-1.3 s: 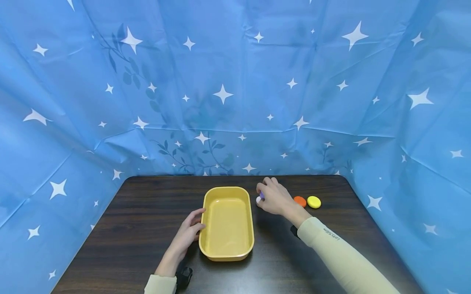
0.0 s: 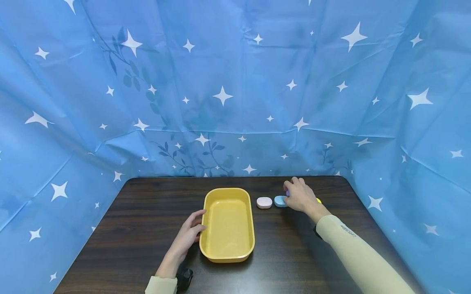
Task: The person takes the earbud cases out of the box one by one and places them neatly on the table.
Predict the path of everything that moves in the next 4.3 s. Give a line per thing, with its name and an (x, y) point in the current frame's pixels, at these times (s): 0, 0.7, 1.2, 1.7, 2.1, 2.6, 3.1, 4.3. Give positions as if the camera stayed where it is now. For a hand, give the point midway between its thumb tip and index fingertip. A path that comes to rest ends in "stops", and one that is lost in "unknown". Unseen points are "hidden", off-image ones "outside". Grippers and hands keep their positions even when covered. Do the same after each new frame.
purple earbud case: (288, 194) (299, 194) (306, 195) (314, 196) (319, 196) (325, 199) stops
right hand: (291, 196) (302, 197) (308, 198) (316, 197) (321, 198) (327, 201) stops

